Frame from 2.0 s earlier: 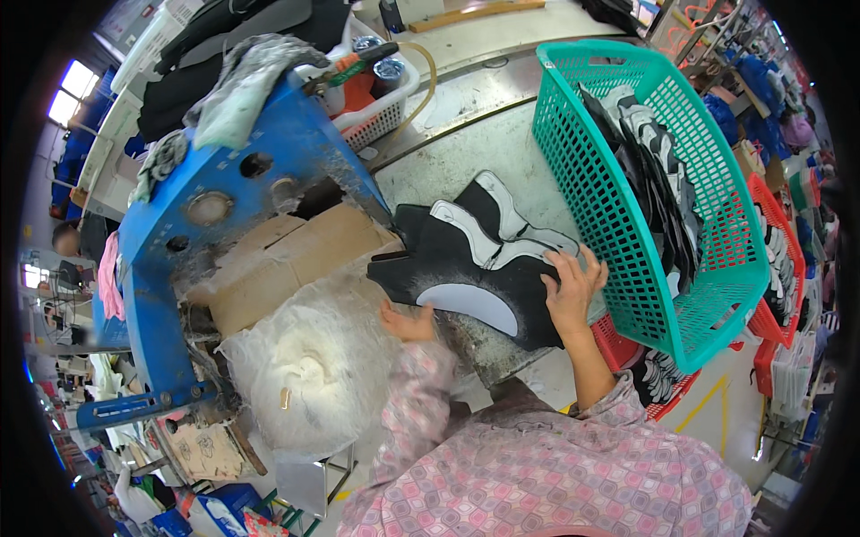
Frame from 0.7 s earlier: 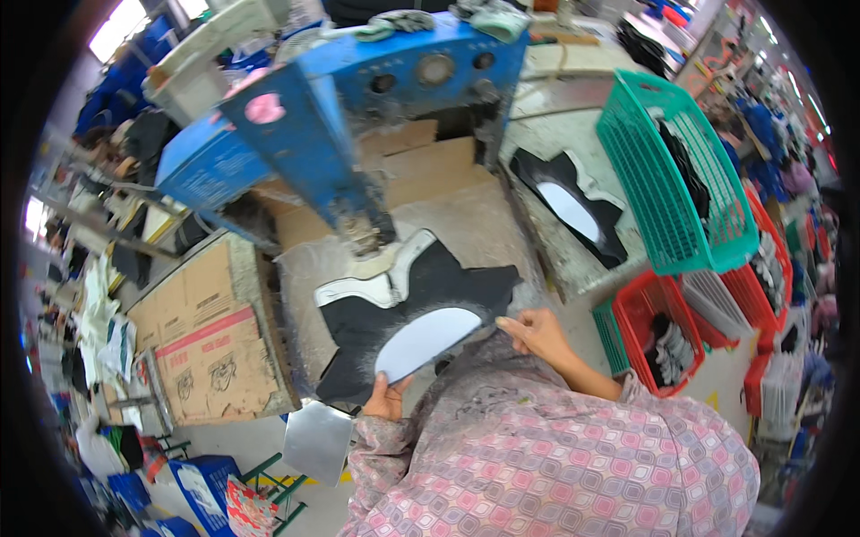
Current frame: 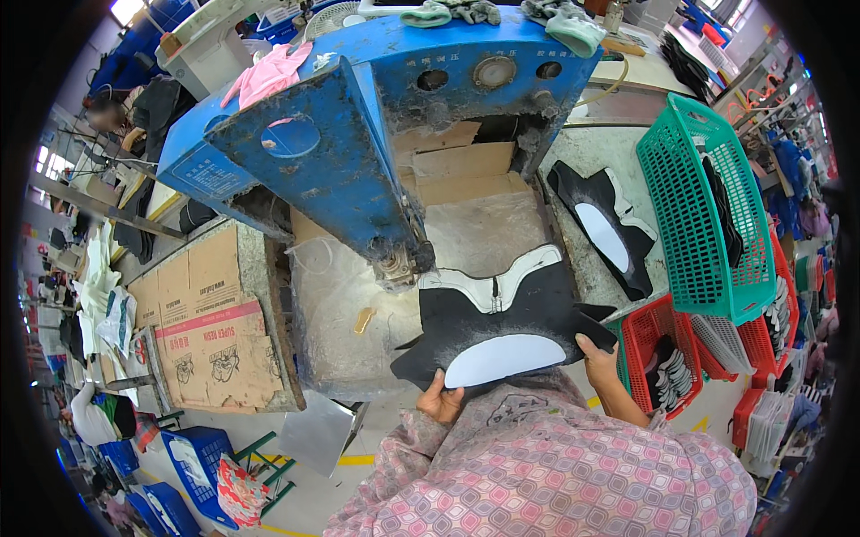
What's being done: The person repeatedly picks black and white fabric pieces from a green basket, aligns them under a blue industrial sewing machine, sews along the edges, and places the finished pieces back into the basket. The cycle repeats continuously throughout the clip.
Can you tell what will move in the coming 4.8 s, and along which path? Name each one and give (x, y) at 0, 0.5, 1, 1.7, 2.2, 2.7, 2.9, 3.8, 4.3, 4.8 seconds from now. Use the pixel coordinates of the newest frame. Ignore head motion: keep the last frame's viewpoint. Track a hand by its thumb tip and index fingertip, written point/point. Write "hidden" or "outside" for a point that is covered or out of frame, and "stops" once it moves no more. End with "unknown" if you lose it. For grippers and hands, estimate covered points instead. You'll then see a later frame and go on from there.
black and white fabric shoe upper: (499, 326) (494, 324) (474, 320) (438, 319) (424, 340) (405, 364) (399, 348) (387, 332) (404, 333) (417, 329)
left hand: (439, 375)/(448, 363) (435, 378)/(443, 368) (418, 378)/(432, 365) (392, 386)/(395, 372) (377, 408)/(380, 394) (358, 438)/(360, 423) (352, 417)/(359, 400) (339, 401)/(341, 386) (344, 380)/(358, 368) (352, 380)/(367, 365)
right hand: (581, 338)/(580, 327) (576, 327)/(575, 316) (561, 317)/(557, 310) (524, 310)/(520, 297) (510, 328)/(506, 316) (483, 351)/(476, 338) (491, 332)/(486, 324) (480, 336)/(483, 318) (495, 339)/(496, 332) (510, 319)/(512, 311)

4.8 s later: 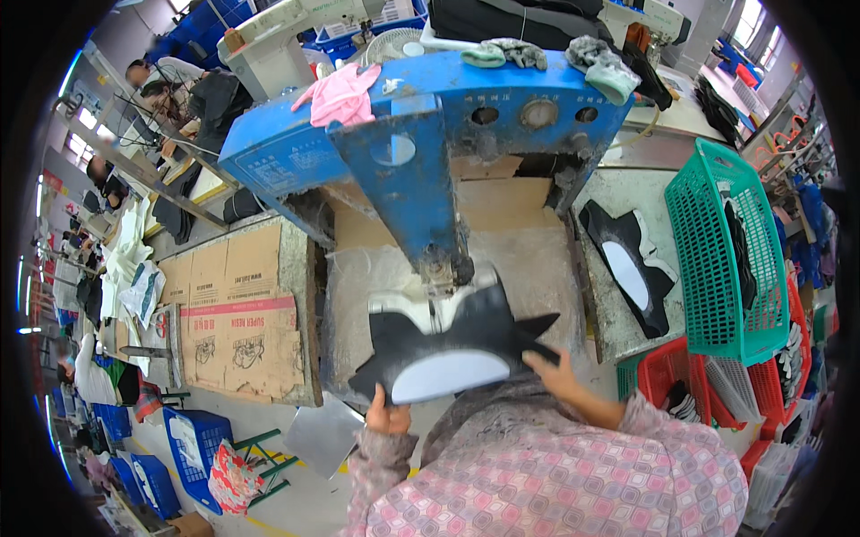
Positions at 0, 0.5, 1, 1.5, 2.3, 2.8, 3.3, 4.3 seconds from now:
black and white fabric shoe upper: (443, 342) (451, 347) (466, 324) (479, 293) (498, 302) (508, 315) (509, 289) (401, 332)
left hand: (374, 383)/(390, 370) (384, 376)/(405, 369) (398, 375)/(405, 362) (411, 372)/(409, 355) (428, 373)/(426, 349) (446, 372)/(449, 377) (450, 354)/(449, 361) (342, 394)/(330, 379)
right hand: (531, 342)/(534, 336) (528, 351)/(528, 340) (548, 328)/(556, 317) (560, 312)/(561, 305) (575, 300)/(572, 295) (586, 322)/(582, 313) (578, 287)/(586, 282) (477, 340)/(476, 330)

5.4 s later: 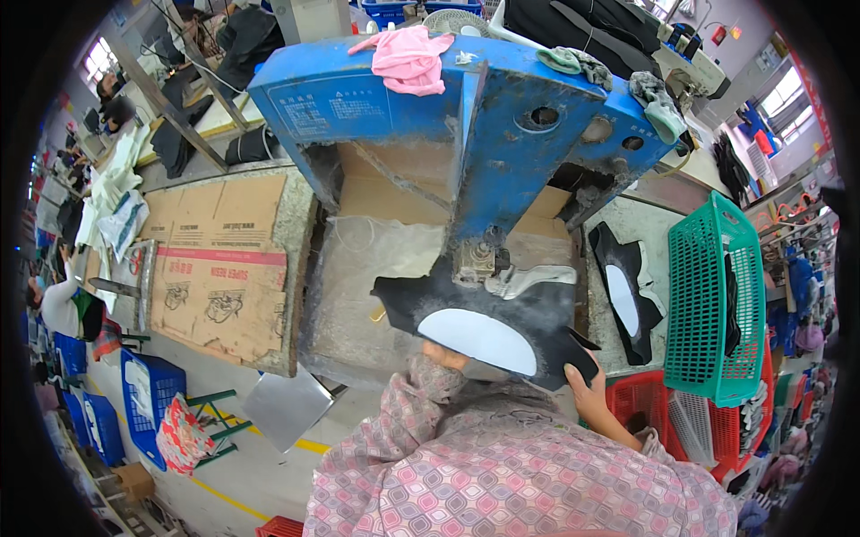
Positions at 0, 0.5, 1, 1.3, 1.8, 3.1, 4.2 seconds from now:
black and white fabric shoe upper: (490, 307) (552, 332) (540, 317) (534, 307) (548, 313) (457, 256) (413, 299)
left hand: (435, 320)/(452, 307) (527, 358)/(527, 334) (505, 336)/(517, 329) (514, 348)/(527, 325) (512, 316)/(525, 303) (334, 277)/(359, 284) (342, 324)/(352, 315)
right hand: (567, 365)/(566, 350) (615, 413)/(621, 392) (604, 401)/(610, 382) (592, 393)/(599, 374) (602, 391)/(608, 372) (548, 272)/(545, 266) (529, 262)/(516, 257)

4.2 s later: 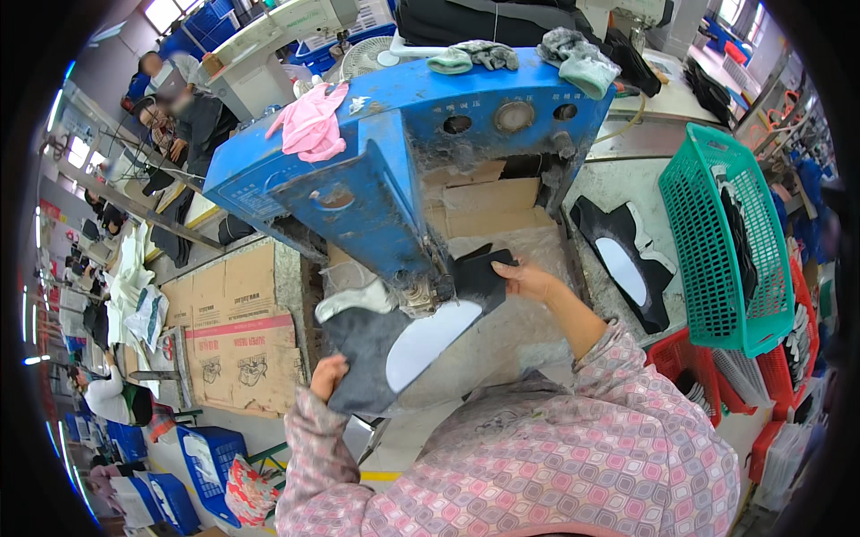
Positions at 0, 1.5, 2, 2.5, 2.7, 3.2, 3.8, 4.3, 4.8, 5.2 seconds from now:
black and white fabric shoe upper: (403, 329) (396, 360) (370, 377) (374, 387) (379, 359) (398, 352) (682, 311) (749, 265) (753, 280) hidden
black and white fabric shoe upper: (633, 262) (633, 262) (633, 262) (633, 262) (633, 262) (633, 262) (633, 262) (633, 262) (633, 262) (616, 264)
left hand: (348, 366)/(355, 356) (371, 435)/(378, 420) (345, 448)/(350, 434) (351, 460)/(358, 446) (363, 425)/(368, 418) (387, 422)/(391, 408) (624, 353)/(619, 360) (758, 265)/(755, 268) (674, 302)/(669, 314) (583, 329)/(587, 325)
right hand: (505, 265)/(495, 261) (435, 338)/(422, 339) (406, 360)/(395, 354) (413, 371)/(401, 366) (420, 341)/(408, 340) (433, 356)/(417, 354) (722, 371)/(707, 344) (779, 297)/(761, 292) (704, 324)/(703, 303) (627, 248)/(634, 236)

